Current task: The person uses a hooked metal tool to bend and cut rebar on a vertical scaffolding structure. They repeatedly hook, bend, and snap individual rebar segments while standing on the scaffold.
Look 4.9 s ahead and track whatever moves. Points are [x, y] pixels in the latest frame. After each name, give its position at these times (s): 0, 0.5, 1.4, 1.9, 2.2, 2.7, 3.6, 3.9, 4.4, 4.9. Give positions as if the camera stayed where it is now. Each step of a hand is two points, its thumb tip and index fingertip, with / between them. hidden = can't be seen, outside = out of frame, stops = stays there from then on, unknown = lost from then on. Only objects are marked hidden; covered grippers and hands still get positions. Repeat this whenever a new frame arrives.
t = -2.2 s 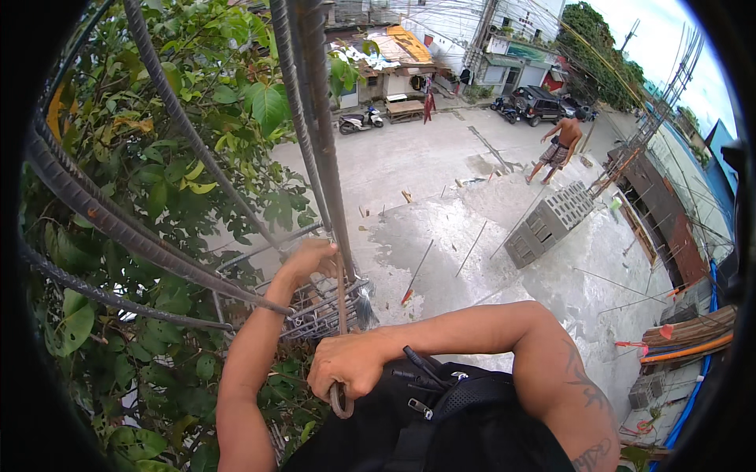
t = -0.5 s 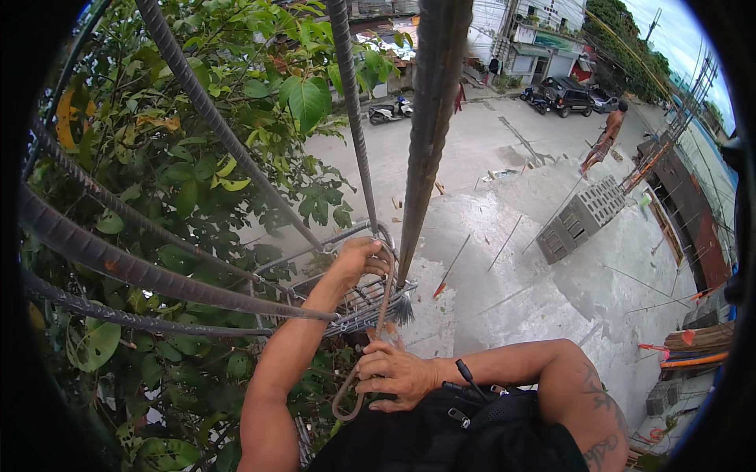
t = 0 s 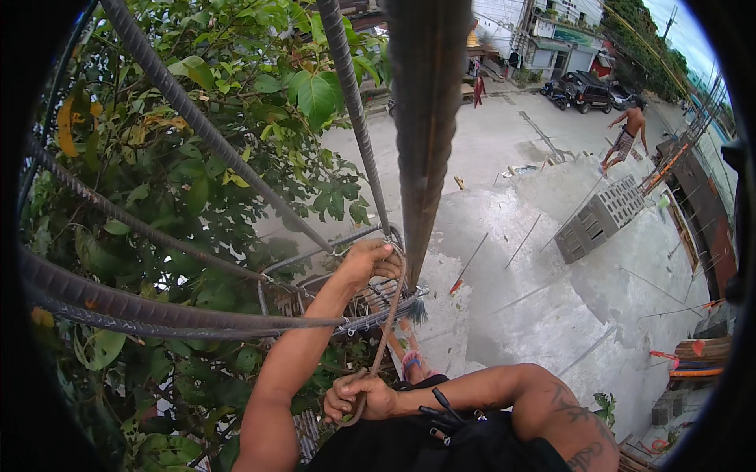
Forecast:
rusty metal hook tool with loop handle: [384, 340] [374, 346] [421, 325] [433, 340] [433, 336] [444, 333] [463, 345] [442, 320] [448, 317] [435, 315]
left hand: [388, 245]/[395, 256] [390, 244]/[397, 251] [379, 242]/[381, 254] [374, 245]/[374, 253] [370, 248]/[370, 243] [389, 259]/[385, 239] [381, 277]/[374, 271] [370, 281]/[366, 277] [384, 252]/[369, 240] [378, 247]/[376, 244]
right hand: [345, 387]/[356, 398] [329, 377]/[340, 392] [428, 382]/[437, 360] [456, 407]/[454, 345] [458, 396]/[439, 330] [465, 390]/[449, 329] [471, 376]/[476, 354] [455, 356]/[458, 322] [498, 345]/[500, 330] [468, 334]/[460, 344]

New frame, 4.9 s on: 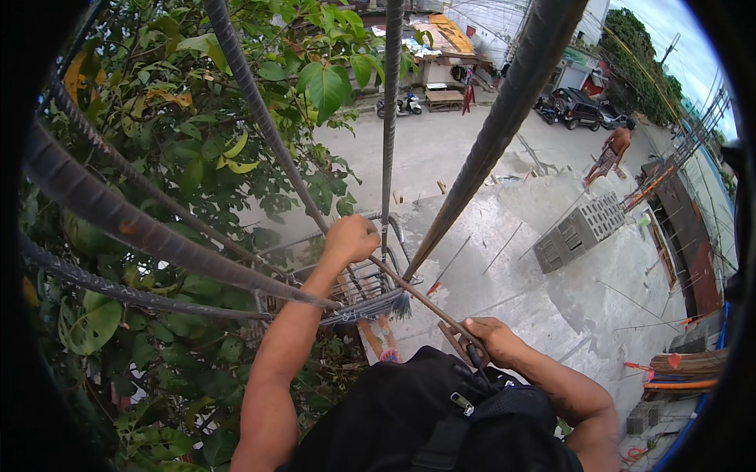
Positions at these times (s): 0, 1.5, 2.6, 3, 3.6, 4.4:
rusty metal hook tool with loop handle: [430, 306] [387, 337] [388, 335] [402, 337] [378, 345] [393, 335]
left hand: [375, 239]/[373, 235] [373, 238]/[374, 241] [371, 236]/[381, 233] [371, 237]/[381, 236] [371, 234]/[376, 241] [363, 222]/[374, 235]
right hand: [462, 324]/[452, 335] [392, 369]/[391, 378] [363, 377]/[376, 386] [383, 374]/[402, 380] [382, 382]/[362, 381] [382, 380]/[390, 381]

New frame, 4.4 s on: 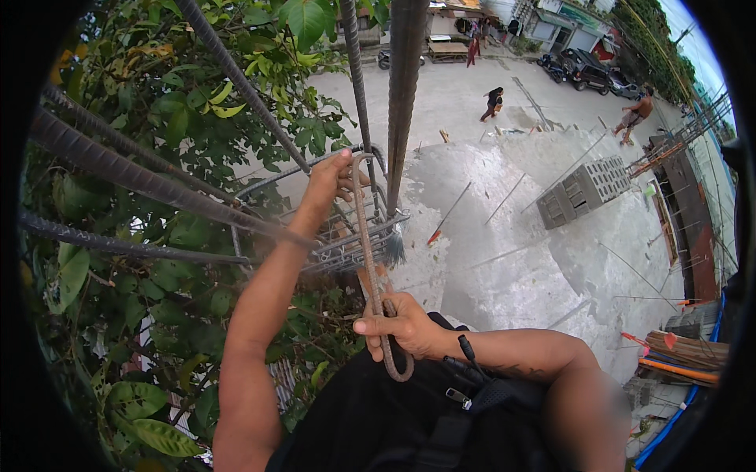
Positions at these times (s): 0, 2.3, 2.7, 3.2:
rusty metal hook tool with loop handle: [371, 271] [345, 291] [359, 271] [347, 274]
left hand: [344, 150]/[358, 166] [352, 170]/[357, 164] [349, 162]/[357, 156] [346, 166]/[355, 155]
right hand: [357, 324]/[369, 327] [332, 329]/[332, 338] [341, 290]/[358, 317] [326, 308]/[340, 321]

